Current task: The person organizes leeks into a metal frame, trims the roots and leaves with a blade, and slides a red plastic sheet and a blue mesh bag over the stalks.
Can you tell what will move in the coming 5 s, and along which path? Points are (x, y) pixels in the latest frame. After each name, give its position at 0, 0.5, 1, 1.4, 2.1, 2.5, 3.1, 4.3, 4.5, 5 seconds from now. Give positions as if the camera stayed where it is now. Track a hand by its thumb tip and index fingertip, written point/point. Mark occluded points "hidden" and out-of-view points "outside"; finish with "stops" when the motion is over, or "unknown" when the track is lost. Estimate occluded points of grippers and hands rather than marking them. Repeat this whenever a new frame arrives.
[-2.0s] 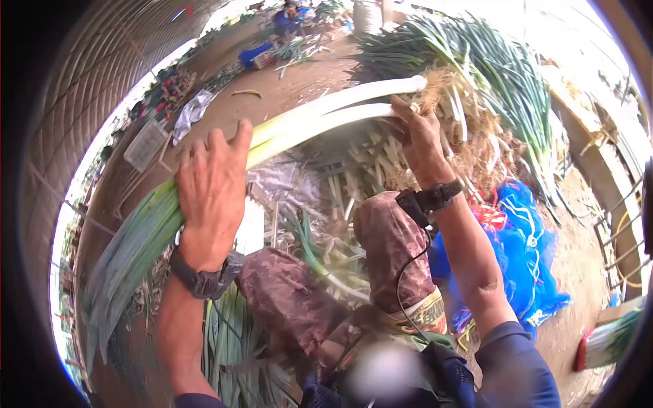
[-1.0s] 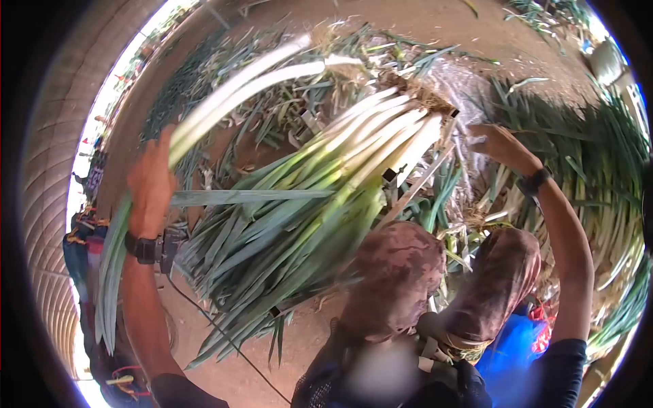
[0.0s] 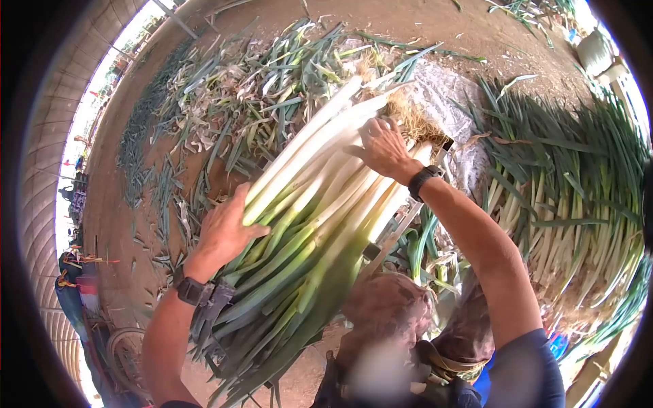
pair of leeks: (263, 198) (292, 187) (302, 181) (290, 193) (293, 189) (286, 173) stops
pair of leeks: hidden hidden hidden hidden hidden (512, 190) (497, 188) (535, 278) (526, 300) (538, 318)
green leek leaf: hidden hidden hidden hidden hidden hidden hidden (542, 329) (531, 376) (514, 394)
left hand: (266, 230)/(251, 183) (298, 208)/(277, 168) (311, 197)/(287, 170) (289, 208)/(271, 178) (279, 209)/(279, 179) (275, 215)/(279, 184) (407, 326)/(395, 301) (458, 346)/(472, 328) (510, 321)/(536, 297) (533, 379)/(552, 353)
right hand: (345, 150)/(362, 135) (340, 159)/(345, 137) (376, 127)/(374, 121) (390, 124)/(384, 120) (334, 161)/(327, 139) (466, 223)/(464, 214) (481, 217)/(484, 218) (542, 358)/(534, 343) outside/(544, 359) unknown

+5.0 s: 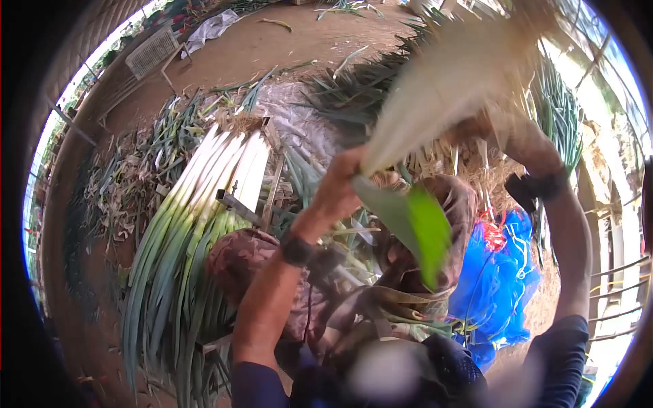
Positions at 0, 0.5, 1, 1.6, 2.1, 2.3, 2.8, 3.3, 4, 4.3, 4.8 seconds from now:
pair of leeks: (375, 158) (359, 174) (390, 156) (350, 154) (337, 163) (304, 155) (253, 166) (275, 175) (255, 157) (323, 160) (349, 172)
green leek leaf: (408, 219) (275, 116) (267, 151) hidden hidden hidden hidden hidden hidden hidden hidden
withered leek leaf: hidden hidden hidden hidden (377, 229) (374, 228) (337, 223) (412, 163) hidden hidden hidden
left hand: (401, 186)/(395, 155) (364, 167)/(366, 158) (330, 198)/(325, 207) (385, 174)/(367, 149) (369, 176)/(367, 146) (335, 162)/(332, 139) (274, 163)/(269, 136) (292, 182)/(290, 163) (279, 154)/(268, 139) (338, 160)/(317, 141) (337, 169)/(327, 158)
right hand: (490, 138)/(432, 93) (359, 95)/(343, 95) (384, 88)/(369, 84) (344, 103)/(332, 92) (311, 108)/(310, 96) (317, 129)/(320, 111) (348, 228)/(354, 225) (403, 139)/(386, 138) (343, 255)/(337, 252) (292, 148)/(312, 99) (420, 83)/(377, 39)

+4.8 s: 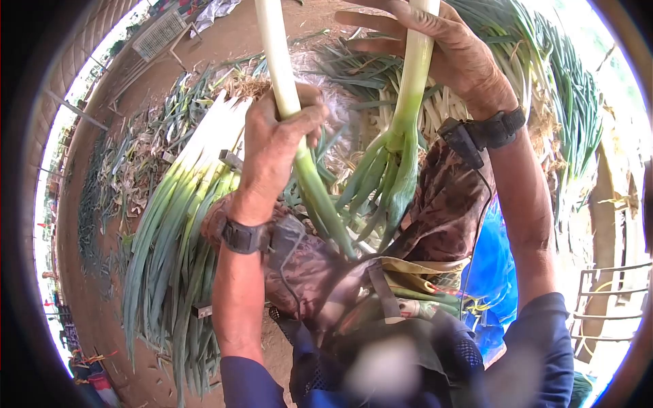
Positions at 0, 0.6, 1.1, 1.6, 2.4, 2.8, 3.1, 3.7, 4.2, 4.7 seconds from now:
pair of leeks: (352, 122) (381, 128) (380, 124) (377, 126) (367, 111) (368, 125) (376, 128) (388, 57) (93, 141) (188, 157)
left hand: (329, 108)/(322, 101) (385, 142)/(371, 134) (364, 137)/(354, 132) (382, 136)/(371, 130) (328, 120)/(321, 121) (366, 102)/(368, 101) (394, 118)/(392, 118) (411, 83)/outside (87, 184)/(79, 124) (181, 170)/(177, 154)
right hand: outside outside outside (502, 14)/outside (559, 24)/outside (375, 58)/(356, 57) (363, 68)/(348, 68) unknown

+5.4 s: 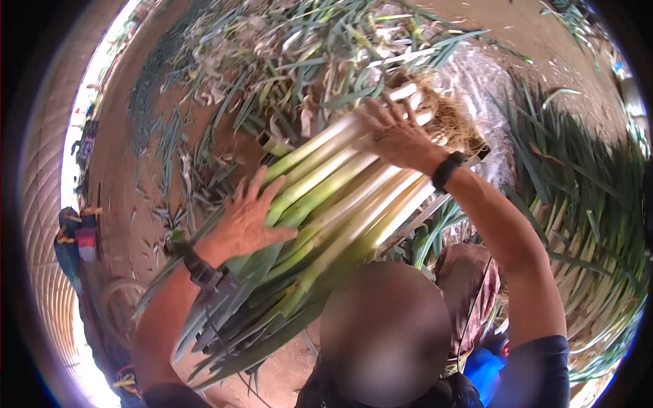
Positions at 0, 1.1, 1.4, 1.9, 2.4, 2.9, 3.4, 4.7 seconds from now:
pair of leeks: (284, 184) (299, 167) stops
pair of leeks: hidden (573, 254) (573, 254) (575, 248) (571, 237) (580, 232) (562, 245) (524, 338)
left hand: (286, 237)/(276, 179) (258, 208)/(257, 168) (264, 213)/(260, 172) (257, 207)/(253, 171) (252, 201)/(247, 168) (248, 196)/(243, 165) (263, 209)/(257, 173) (529, 367)/(540, 348)
right hand: (357, 150)/(354, 111) (515, 295)/(515, 291) (547, 288)/(557, 283) (547, 288)/(547, 285) (534, 284)/(538, 282) (574, 288)/(579, 282) (522, 295)/(522, 295) outside/(546, 394)

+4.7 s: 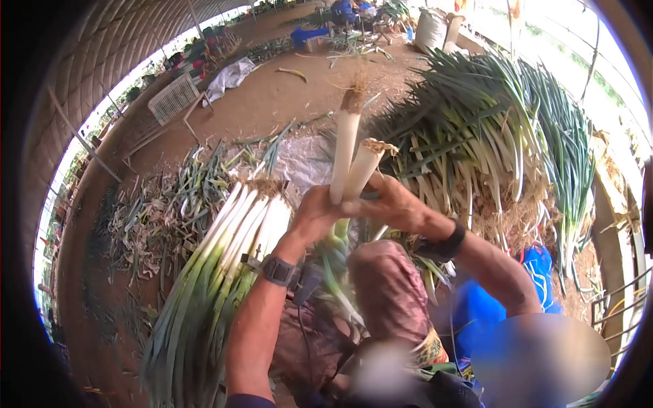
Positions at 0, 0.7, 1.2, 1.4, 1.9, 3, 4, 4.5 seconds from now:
pair of leeks: (340, 209) (337, 210) (350, 243) (355, 250) (292, 226) (296, 217) (334, 221) (351, 234)
left hand: (357, 210)/(354, 199) (317, 201)/(317, 182) (358, 196)/(355, 182) (381, 225)/(370, 204) (285, 183)/(270, 189) (295, 200)/(294, 199) (350, 211)/(330, 196) (355, 235)/(351, 217)
right hand: (347, 202)/(339, 185) (300, 116)/(304, 107) (301, 87)/(278, 114) (314, 85)/(287, 118) (300, 266)/(307, 202) (319, 241)/(314, 232) (312, 173)/(314, 150) (316, 170)/(317, 151)

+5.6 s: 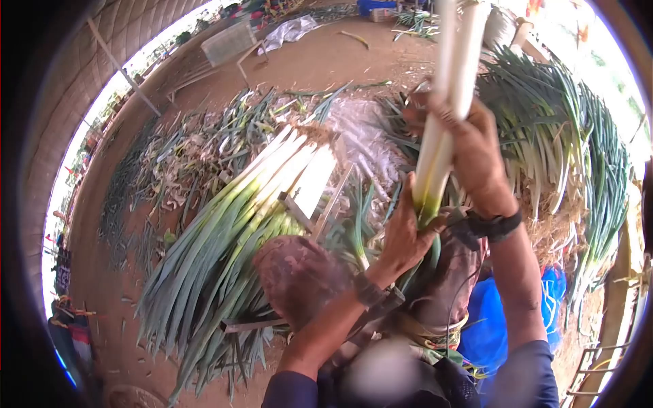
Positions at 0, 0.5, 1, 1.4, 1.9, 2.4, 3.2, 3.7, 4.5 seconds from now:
pair of leeks: (428, 199) (456, 159) (257, 159) (265, 198) (277, 183) (272, 192) (298, 189) stops
single leek: hidden hidden hidden hidden hidden hidden (468, 130) (464, 141) (423, 85)
left hand: (446, 218)/(408, 177) (445, 172)/(438, 113) (228, 187)/(245, 138) (257, 217)/(253, 189) (273, 218)/(267, 187) (276, 220)/(272, 189) (244, 279)/(236, 250) (292, 216)/(288, 195) (350, 189)/(360, 153)
right hand: (434, 96)/(423, 96) (583, 107)/(589, 71) (390, 118)/(380, 112) (342, 160)/(340, 156) (321, 163)/(318, 144) (302, 170)/(300, 154) (367, 160)/(366, 147) (450, 189)/(450, 189) (379, 209)/(385, 186)

